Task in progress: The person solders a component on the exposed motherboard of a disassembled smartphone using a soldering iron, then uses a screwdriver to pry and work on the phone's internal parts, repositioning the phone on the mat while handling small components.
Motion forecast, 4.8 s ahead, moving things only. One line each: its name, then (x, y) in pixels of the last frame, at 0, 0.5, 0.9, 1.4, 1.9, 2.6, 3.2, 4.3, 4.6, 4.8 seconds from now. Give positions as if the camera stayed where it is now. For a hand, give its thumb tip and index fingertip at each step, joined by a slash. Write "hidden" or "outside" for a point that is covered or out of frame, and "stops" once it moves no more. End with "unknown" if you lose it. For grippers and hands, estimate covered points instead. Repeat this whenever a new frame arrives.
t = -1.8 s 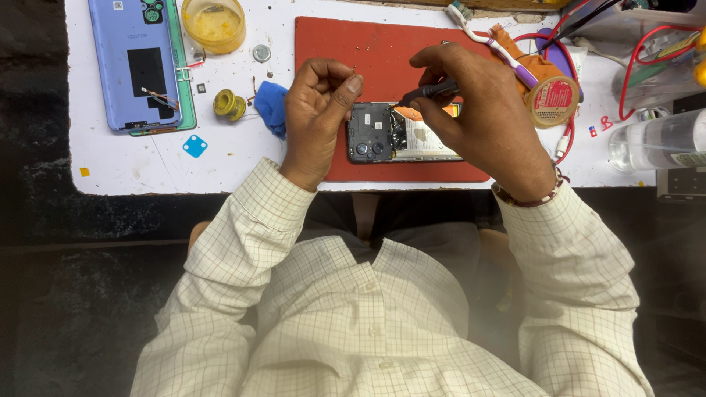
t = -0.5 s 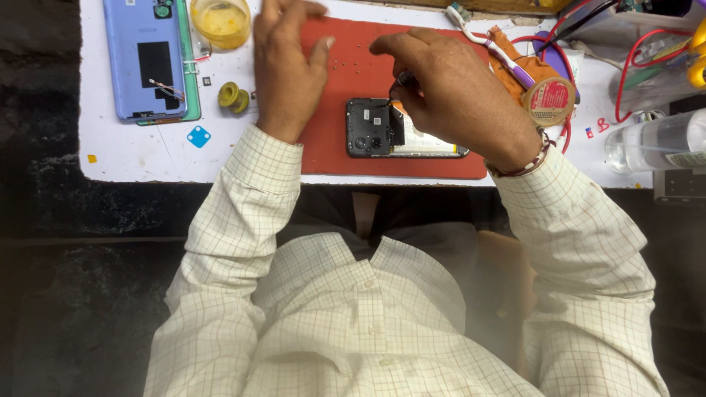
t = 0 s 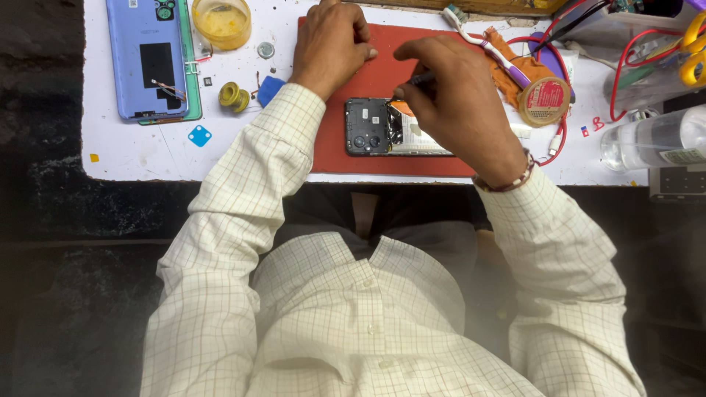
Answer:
grey precision screwdriver: (417, 82) (494, 116) (437, 134) (432, 135) (427, 131) (380, 134) (368, 129) (360, 127) (359, 133) (359, 137)
left hand: (379, 47)/(362, 36) (379, 63)/(367, 64) (365, 123)/(356, 114) (363, 121)/(352, 113) (361, 118)/(349, 110) (321, 83)/(324, 92) (321, 85)/(324, 89) (307, 78)/(260, 15) (311, 81)/(300, 52) (316, 85)/(313, 68)
right hand: (400, 90)/(401, 56) (485, 115)/(508, 95) (438, 141)/(459, 118) (428, 140)/(449, 116) (417, 139)/(442, 113) (370, 145)/(365, 108) (354, 145)/(348, 116) (336, 143)/(337, 90) (352, 139)/(339, 111) (356, 147)/(338, 117)

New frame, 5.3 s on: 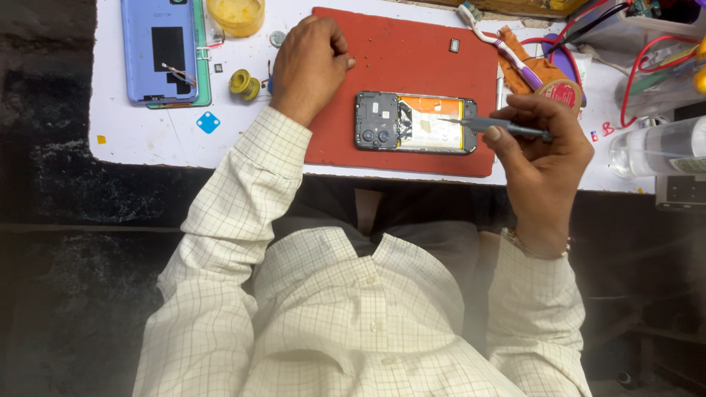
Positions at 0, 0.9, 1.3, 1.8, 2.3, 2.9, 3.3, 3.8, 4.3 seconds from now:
grey precision screwdriver: (499, 127) (443, 110) (438, 110) (432, 101) (407, 77) (397, 71) (383, 59) (380, 62) (376, 62)
left hand: (352, 55)/(336, 55) (371, 98)/(358, 90) (370, 97)/(354, 89) (371, 102)/(358, 92) (337, 64)/(333, 62) (338, 64)/(334, 58) (337, 64)/(334, 57) (358, 90)/(338, 42) (342, 48)/outside
right hand: (487, 130)/(511, 100) (436, 116)/(460, 95) (432, 114)/(454, 92) (423, 107)/(447, 78) (397, 89)/(402, 43) (386, 84)/(381, 42) (373, 73)/(368, 44) (353, 78)/(361, 36) (338, 70)/(353, 22)

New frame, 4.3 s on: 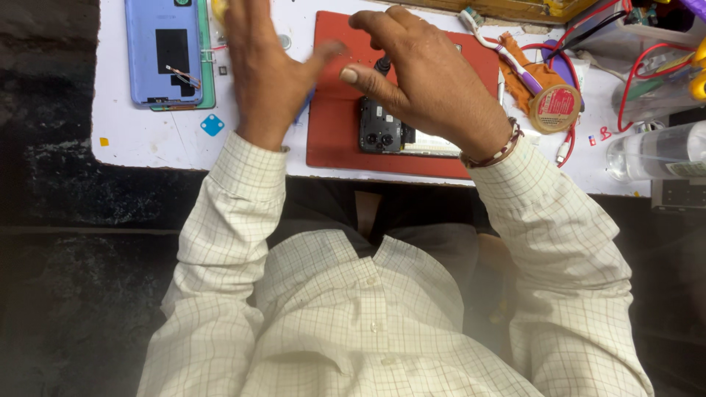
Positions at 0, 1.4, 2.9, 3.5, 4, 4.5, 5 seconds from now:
grey precision screwdriver: (383, 66) (503, 119) (450, 131) (449, 133) (450, 132) (434, 138) (416, 138)
left hand: (347, 51)/outside (360, 71)/(347, 73) (387, 112)/(381, 99) (383, 111)/(378, 97) (385, 114)/(382, 98) (345, 80)/(344, 76) (347, 83)/(346, 77)
right hand: (345, 75)/(360, 26) (502, 115)/(523, 102) (448, 136)/(469, 125) (444, 142)/(469, 130) (446, 141)/(471, 129) (433, 151)/(437, 127) (414, 149)/(410, 127)

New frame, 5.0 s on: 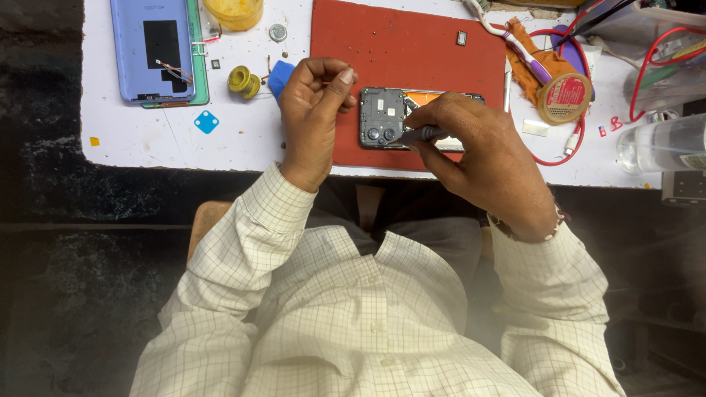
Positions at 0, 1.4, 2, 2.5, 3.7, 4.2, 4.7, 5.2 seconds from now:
grey precision screwdriver: (419, 135) (401, 131) (419, 133) (496, 147) (451, 119) (452, 117) (461, 98) (431, 73)
tiny screw: hidden hidden hidden hidden (396, 108) (394, 104) (402, 93) hidden
left hand: (346, 75)/(345, 70) (331, 46)/outside (352, 78)/(349, 69) (363, 45)/(348, 47) (384, 102)/(368, 66) (386, 101)/(368, 66) (371, 82)/(359, 63) (345, 63)/(344, 61)
right hand: (417, 146)/(412, 123) (387, 146)/(381, 92) (410, 142)/(407, 107) (480, 151)/(498, 119) (448, 123)/(469, 98) (450, 118)/(469, 94) (450, 101)/(477, 69) (418, 82)/(419, 43)

